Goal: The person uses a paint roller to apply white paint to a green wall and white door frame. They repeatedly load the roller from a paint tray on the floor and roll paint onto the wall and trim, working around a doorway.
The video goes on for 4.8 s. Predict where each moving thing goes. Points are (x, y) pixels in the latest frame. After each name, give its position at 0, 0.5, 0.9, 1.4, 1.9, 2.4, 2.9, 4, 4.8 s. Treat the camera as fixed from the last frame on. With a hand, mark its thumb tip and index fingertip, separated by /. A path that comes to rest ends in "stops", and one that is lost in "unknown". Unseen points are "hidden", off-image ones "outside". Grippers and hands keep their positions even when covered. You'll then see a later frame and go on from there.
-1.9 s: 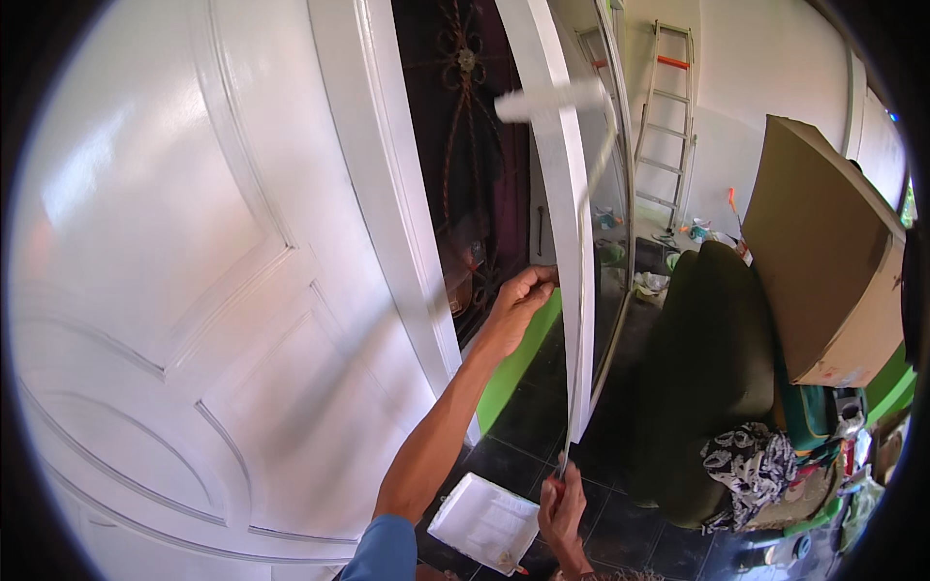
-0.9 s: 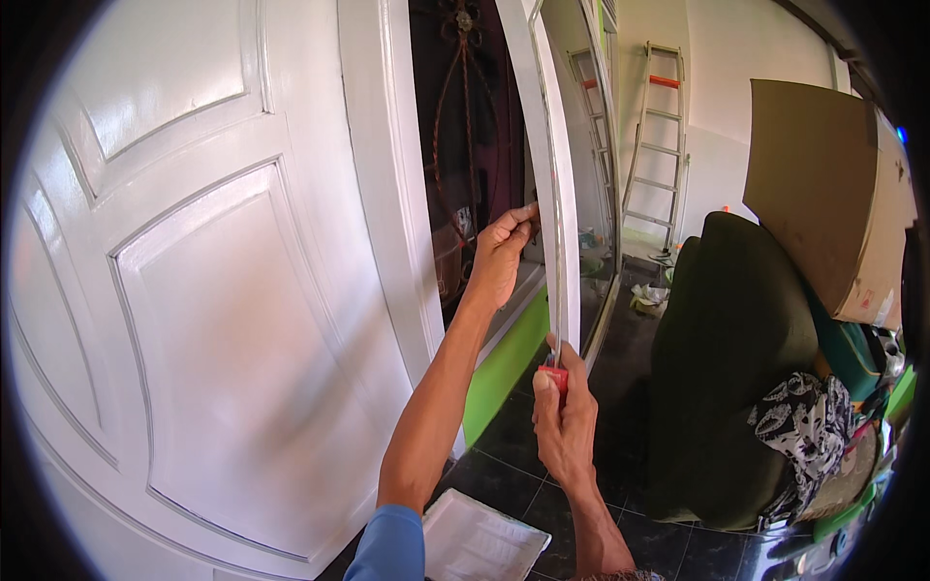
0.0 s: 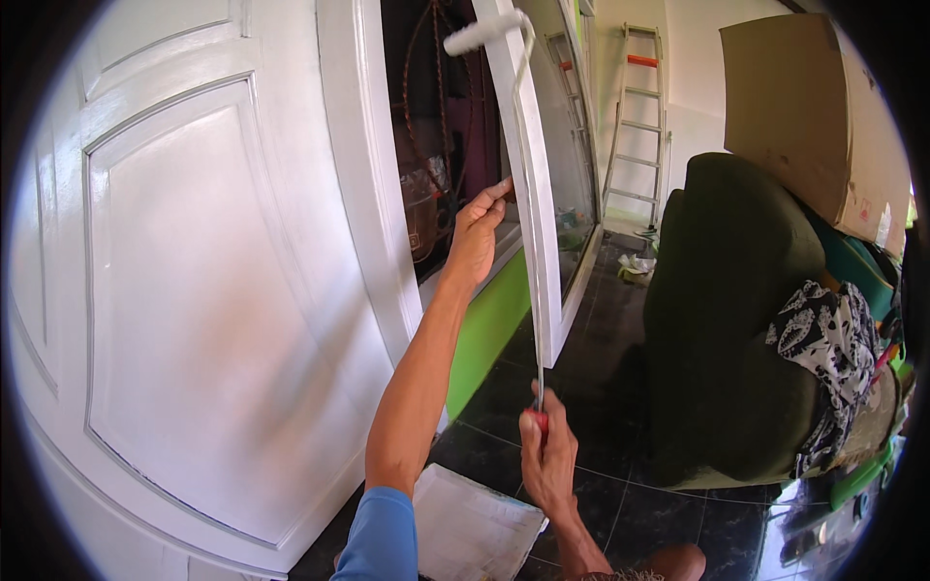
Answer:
long paint roller with red handle: (532, 218) (545, 288) (522, 183) (548, 250) (563, 356) (550, 262) (561, 400) (556, 441) (550, 458)
white-framed glass window sash: (557, 145) (555, 148) (556, 134) (561, 160) (558, 166) (557, 179) (554, 184) (559, 217) (552, 227)
left hand: (505, 206)/(513, 180) (507, 217)/(504, 177) (510, 225)/(508, 183) (477, 197)/(512, 182) (478, 197)/(513, 182) (477, 200)/(509, 183) (465, 187)/(503, 179) (459, 178)/(505, 175) (452, 182)/(498, 177)
right hand: (529, 421)/(542, 392) (526, 463)/(540, 439) (519, 367)/(531, 341) (533, 436)/(544, 416) (532, 512)/(543, 497) (532, 451)/(543, 434) (530, 534)/(540, 523) (519, 562)/(526, 552) (521, 577)/(529, 567)

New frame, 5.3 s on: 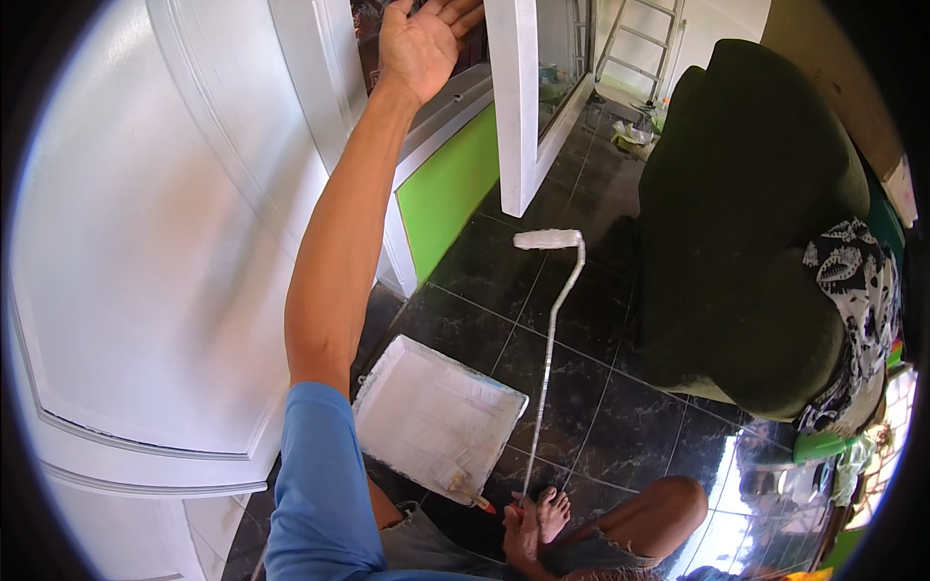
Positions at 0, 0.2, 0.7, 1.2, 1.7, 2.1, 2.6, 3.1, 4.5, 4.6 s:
long paint roller with red handle: (548, 363) (585, 357) (523, 332) (533, 336) (536, 328) (542, 340) (569, 351) (573, 333) (540, 317) (544, 317)
white-framed glass window sash: (546, 51) (543, 51) (533, 44) (534, 51) (528, 46) (526, 48) (531, 40) (512, 17) (484, 24) (478, 23)
left hand: outside outside outside outside outside outside outside outside outside/(384, 6) outside/(377, 17)
right hand: (510, 508)/(520, 494) (533, 516)/(555, 495) (534, 500)/(548, 486) (542, 479)/(554, 467) (545, 480)/(555, 470) (543, 489)/(553, 479) (554, 507)/(549, 494) (581, 486)/(571, 447) (559, 460)/(558, 417) (570, 462)/(565, 418)

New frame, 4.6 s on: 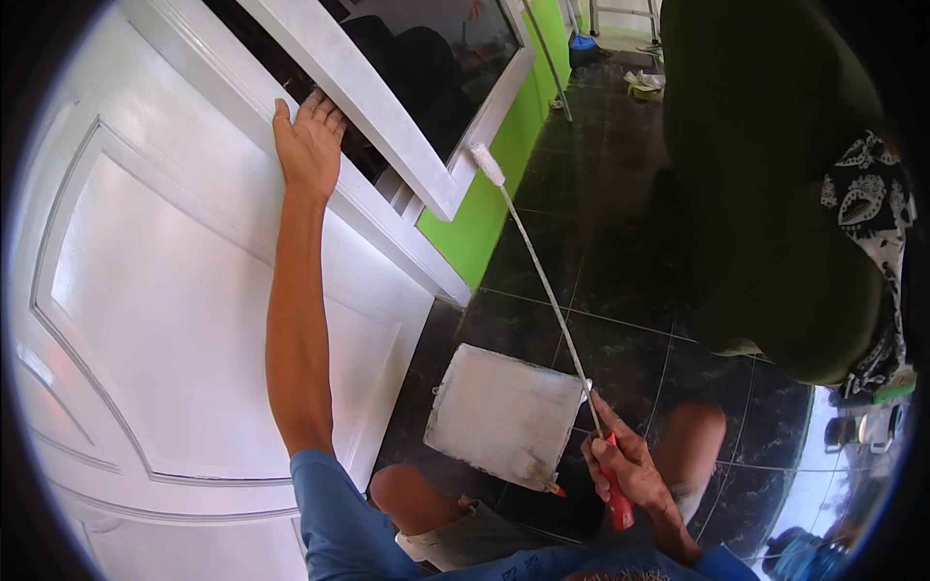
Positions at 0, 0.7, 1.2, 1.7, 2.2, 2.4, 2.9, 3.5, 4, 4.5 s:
long paint roller with red handle: (558, 311) (606, 303) (635, 208) (624, 163) (621, 227) (605, 232) (581, 245) (573, 251) (563, 260) (559, 265)
white-framed glass window sash: (410, 58) (387, 18) outside outside outside (439, 4) (450, 12) (449, 24) (448, 33) (449, 37)
left hand: (280, 100)/(325, 91) (282, 104)/(327, 103) (291, 98)/(340, 98) (305, 102)/(360, 92) (320, 79)/(375, 72) (315, 80)/(369, 75) (315, 77)/(367, 68) unknown
right hand: (595, 446)/(595, 402) (651, 422)/(640, 379) (660, 290)/(647, 269) (631, 236)/(627, 214) (629, 332)/(627, 294) (611, 330)/(611, 296) (576, 331)/(580, 297) (563, 338)/(571, 305) (548, 350)/(561, 316) (544, 359)/(561, 323)

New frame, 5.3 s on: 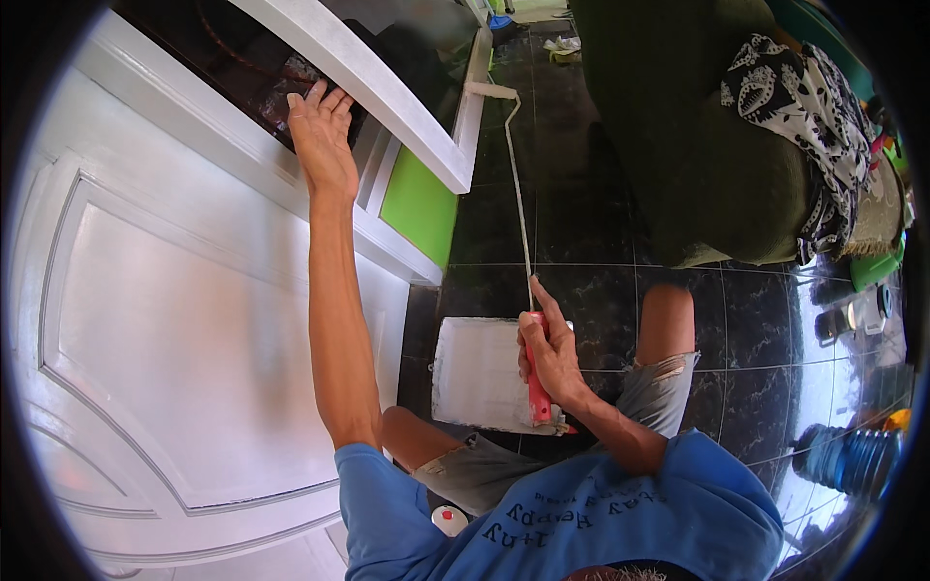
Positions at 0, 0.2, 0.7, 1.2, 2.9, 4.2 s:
long paint roller with red handle: (523, 232) (526, 242) (519, 244) (517, 271) (506, 321) (495, 286)
white-framed glass window sash: (404, 46) (406, 50) (408, 55) (413, 57) (413, 63) (403, 54)
right hand: (528, 322)/(535, 285) (535, 341)/(543, 304) (524, 349)/(533, 309) (519, 385)/(531, 344) (503, 455)/(520, 408) (492, 404)/(507, 358)

